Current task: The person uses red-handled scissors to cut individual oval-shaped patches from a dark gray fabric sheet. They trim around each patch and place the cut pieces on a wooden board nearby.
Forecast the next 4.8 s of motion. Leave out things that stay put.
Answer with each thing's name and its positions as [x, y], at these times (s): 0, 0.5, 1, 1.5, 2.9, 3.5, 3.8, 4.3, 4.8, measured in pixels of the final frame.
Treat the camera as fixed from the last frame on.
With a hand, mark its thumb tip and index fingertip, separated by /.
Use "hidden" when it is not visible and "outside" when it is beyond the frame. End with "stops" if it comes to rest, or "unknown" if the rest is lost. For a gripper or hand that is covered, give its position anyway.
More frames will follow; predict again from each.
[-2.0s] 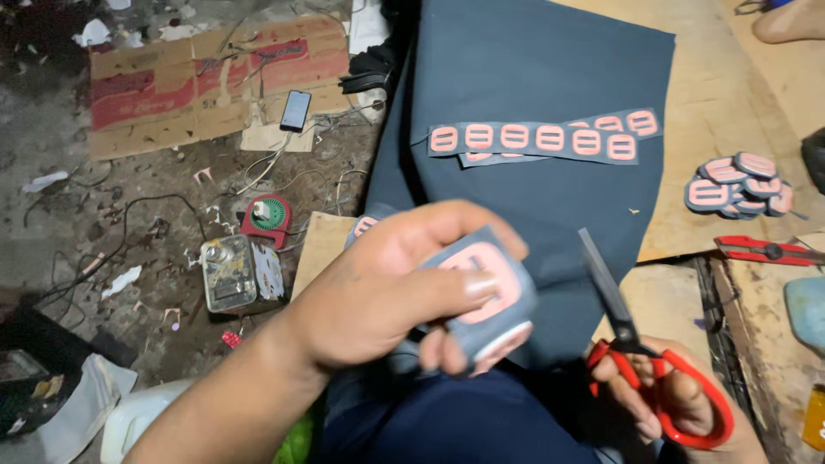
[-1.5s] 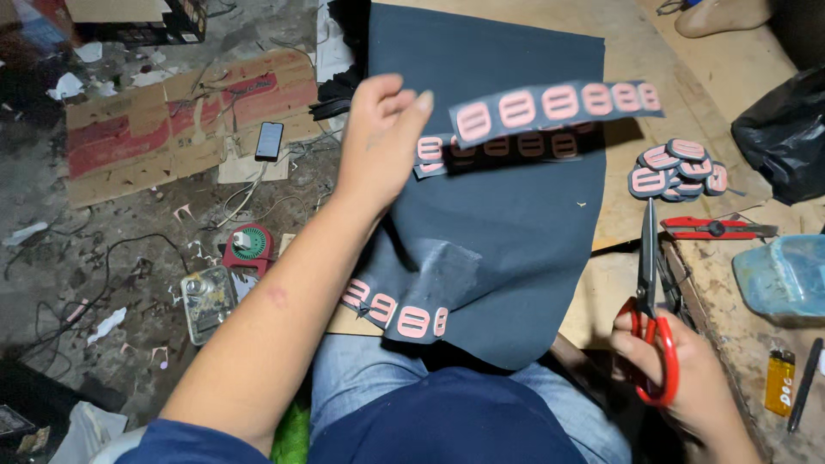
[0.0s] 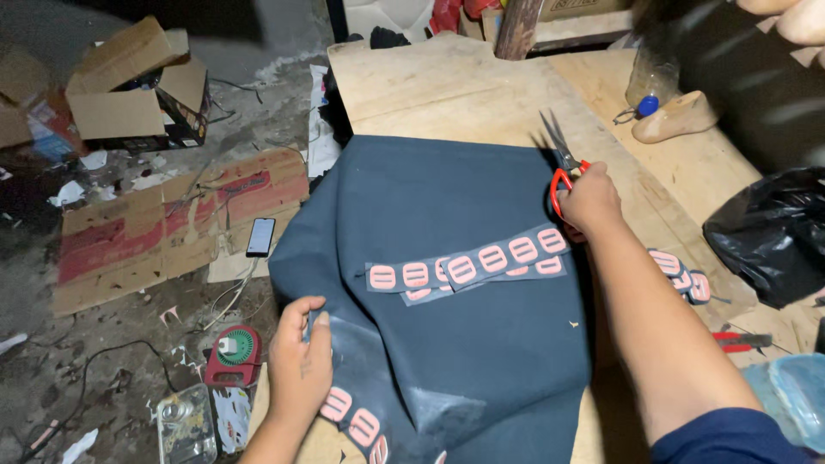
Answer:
red-handled scissors: [567, 168] [580, 140] [685, 166] [570, 390] outside [486, 456] [493, 449] [463, 430] [430, 418]
dark gray fabric sheet: [451, 309] [436, 298] [512, 285] [489, 278] [489, 300] [490, 295] [485, 295] [474, 291] [458, 290]
gray strip of pink patches: [505, 256] [510, 249] [582, 235] stops
long gray strip of pink patches: [365, 427] [353, 427] [373, 339] [371, 323] [364, 342] [366, 346] [366, 349] [368, 357] [371, 365]
gray strip of pink patches: [432, 273] [430, 267] [491, 219] [478, 229] stops
gray strip of pink patches: [516, 272] [512, 267] [559, 253] [551, 254] stops
single pink patch on gray square: hidden hidden [313, 279] [297, 306] stops
left hand: [323, 317]/[320, 302] [308, 301]/[309, 284] [321, 271]/[281, 239] [401, 397]/[410, 403] [430, 427]/[429, 420] [424, 428]/[422, 425] [417, 432]/[416, 425] [415, 430]/[418, 422] [370, 411]/[364, 378]
right hand: [559, 192]/[592, 174] [565, 156]/[584, 150] [668, 182]/[698, 165] [574, 417]/[566, 415] outside [495, 462]/outside outside [469, 445]/[483, 463] [431, 432]/[449, 451]

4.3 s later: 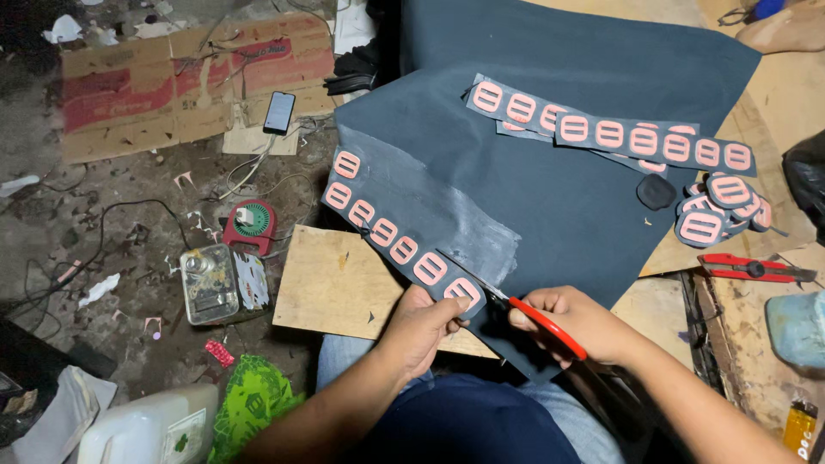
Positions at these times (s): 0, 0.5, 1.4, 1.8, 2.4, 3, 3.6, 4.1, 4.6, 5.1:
red-handled scissors: [508, 302] [479, 285] [463, 280] [438, 273] [445, 283] [436, 281] [420, 274] [407, 273] [409, 275] [397, 272]
dark gray fabric sheet: [548, 168] [526, 159] [510, 160] [510, 162] [501, 165] [500, 169] [500, 166] [490, 168] [482, 170] [474, 171]
long gray strip of pink patches: [393, 241] [367, 239] [360, 246] [357, 256] [347, 259] [350, 261] [345, 265] [336, 275] [347, 277] [344, 287]
left hand: [464, 293]/[466, 287] [422, 268]/[416, 239] [374, 242]/[367, 218] [378, 255]/[367, 226] [372, 261]/[356, 225] [373, 266]/[364, 232] [378, 275]/[363, 236] [343, 259]/[332, 226] [314, 247]/[311, 233] [314, 256]/[311, 242]
right hand: [514, 315]/[523, 333] [481, 296]/[493, 317] [465, 294]/[480, 313] [438, 288]/[456, 303] [448, 297]/[458, 311] [439, 295]/[451, 312] [419, 285]/[437, 305] [406, 284]/[419, 303] [415, 294]/[434, 304] [404, 287]/[421, 296]

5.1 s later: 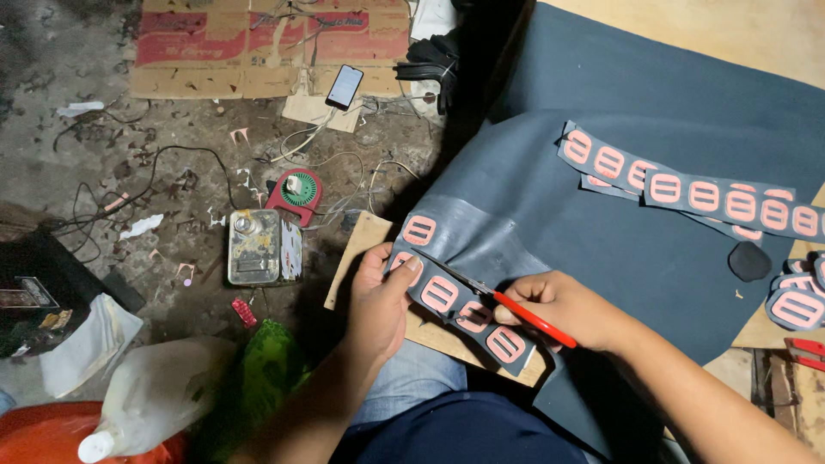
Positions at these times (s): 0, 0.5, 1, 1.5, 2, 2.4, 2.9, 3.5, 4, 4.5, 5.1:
red-handled scissors: [492, 295] [469, 282] [471, 300] [465, 310] [536, 345] outside [519, 385] [471, 369] [494, 357] [499, 365] [490, 346]
dark gray fabric sheet: [625, 219] [622, 218] [637, 237] [636, 243] [666, 258] [649, 273] [644, 270] [640, 273] [635, 271] [630, 267] [628, 252]
long gray strip of pink patches: [464, 311] [464, 317] [466, 333] [463, 339] [484, 360] [761, 195] [710, 217] stops
single pink patch on gray square: [419, 229] [419, 229] [419, 229] [419, 229] [419, 229] [429, 259] [423, 252] [457, 287] [481, 294] [476, 290] [420, 270]
left hand: [412, 261]/[407, 245] [413, 270]/[407, 253] [424, 293]/[414, 271] [419, 302]/[410, 279] [470, 342]/[471, 327] [412, 263]/[422, 260] [421, 247]/[421, 235] [456, 271]/[450, 266] [477, 278]/[468, 269] [474, 273]/[465, 263] [426, 267]/[422, 237]
right hand: [500, 313]/[513, 326] [473, 297]/[487, 311] [477, 321]/[482, 331] [467, 333]/[487, 337] [515, 384]/[517, 345] outside [553, 388]/[500, 408] [491, 369]/[438, 396] [492, 369]/[460, 389] [498, 376]/[476, 410] [496, 355]/[484, 384]

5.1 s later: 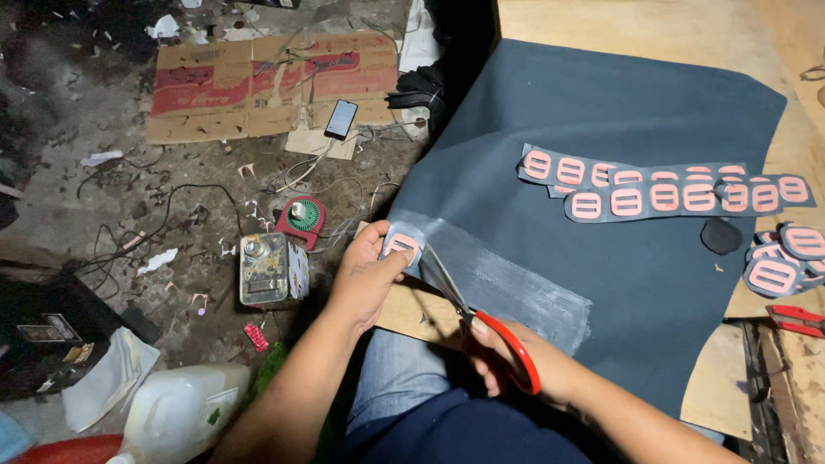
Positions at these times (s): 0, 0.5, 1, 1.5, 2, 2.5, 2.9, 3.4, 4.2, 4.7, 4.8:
red-handled scissors: [472, 316] [462, 267] [459, 262] [461, 262] [475, 287] [589, 307] [672, 356] [687, 358] [672, 352] [696, 311] [740, 278]
single pink patch on gray square: [402, 249] [397, 246] [395, 247] [390, 252] [390, 272] [534, 348] [602, 382] [622, 374] [605, 389] [634, 327] [670, 292]
left hand: [411, 253]/[407, 228] [404, 254]/[398, 217] [404, 252]/[400, 214] [399, 260]/[399, 222] [397, 280]/[391, 247] [538, 363]/[532, 333] [584, 353]/[584, 362] [629, 382]/[627, 370] [608, 374]/[608, 374] [539, 317]/[540, 325] [516, 313]/[518, 321]
right hand: [476, 321]/[470, 352] [465, 275]/[469, 299] [460, 276]/[469, 292] [466, 276]/[481, 290] [478, 318]/[497, 316] [555, 352]/[554, 326] [615, 392]/[621, 366] [636, 388]/[642, 359] [618, 391]/[621, 362] [651, 331]/[662, 317] [687, 296]/[705, 287]

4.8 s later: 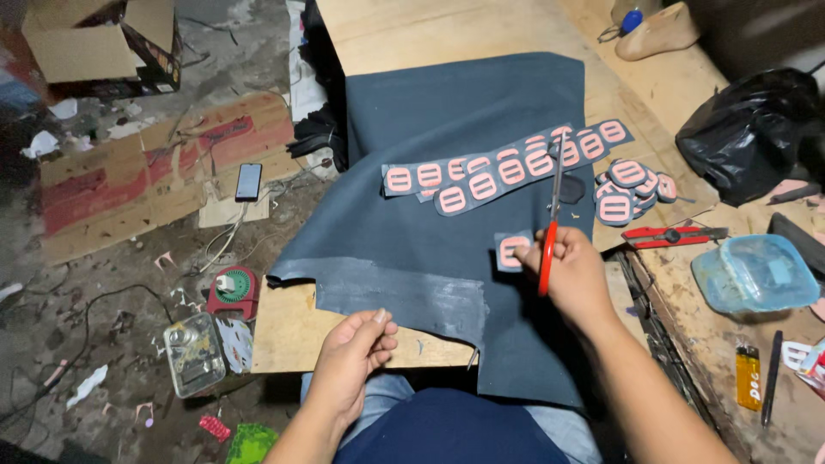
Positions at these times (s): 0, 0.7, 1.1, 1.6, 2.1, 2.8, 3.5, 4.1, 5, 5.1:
red-handled scissors: [553, 222] [504, 123] [483, 139] [472, 141] [507, 99] [493, 178] [481, 163] [485, 199] [469, 207] [469, 207]
dark gray fabric sheet: [464, 226] [464, 226] [464, 226] [464, 226] [434, 201] [392, 218] [231, 256] outside [161, 263] [152, 290]
gray strip of pink patches: [544, 146] [544, 146] [568, 145] [568, 142] [606, 130] [580, 130] stops
long gray strip of pink patches: [522, 168] [522, 168] [480, 185] [477, 190] [504, 151] [525, 151] stops
gray strip of pink patches: [450, 171] [450, 171] [431, 176] [428, 179] [464, 127] [487, 140] stops
gray strip of pink patches: [425, 195] [425, 195] [425, 195] [425, 196] [450, 146] [580, 158] stops
single pink patch on gray square: [513, 251] hidden hidden hidden hidden [544, 135] stops
left hand: [380, 316]/[390, 322] [378, 321]/[389, 320] [387, 320]/[390, 317] [304, 276]/[287, 274] [252, 229]/[263, 235] [175, 266]/[191, 255] outside outside unknown
right hand: [519, 251]/[536, 238] [505, 165]/[518, 147] [492, 165]/[500, 135] [490, 170]/[494, 137] [511, 128]/[519, 93] [499, 200]/[514, 175] [483, 187]/[506, 173] [498, 217]/[521, 203] [385, 269]/[386, 236] [397, 255]/[398, 224]

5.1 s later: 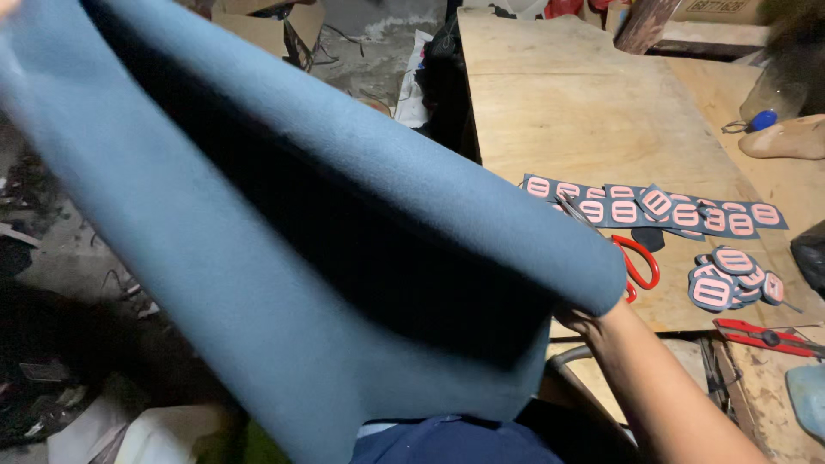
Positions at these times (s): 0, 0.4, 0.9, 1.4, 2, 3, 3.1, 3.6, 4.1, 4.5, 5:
dark gray fabric sheet: [309, 232] [384, 275] [397, 271] [434, 270] [454, 142] [457, 366] [463, 362] [450, 311] [448, 309] [439, 331] [452, 327]
left hand: outside [183, 144]/[192, 138] [227, 146]/[240, 148] [267, 178]/[280, 148] [180, 76]/[152, 30] [219, 394]/[227, 384] [229, 367]/[236, 359] [393, 339]/[391, 299] [407, 340]/[416, 322] [394, 312]/[390, 288] [414, 341]/[402, 342]
right hand: [515, 264]/[518, 239] [543, 286]/[542, 266] [574, 225]/[543, 213] [621, 194]/[606, 195] [820, 96]/[800, 96] outside outside [574, 345]/[588, 296] [572, 388]/[562, 357] [577, 369]/[575, 346] [548, 379]/[525, 338]

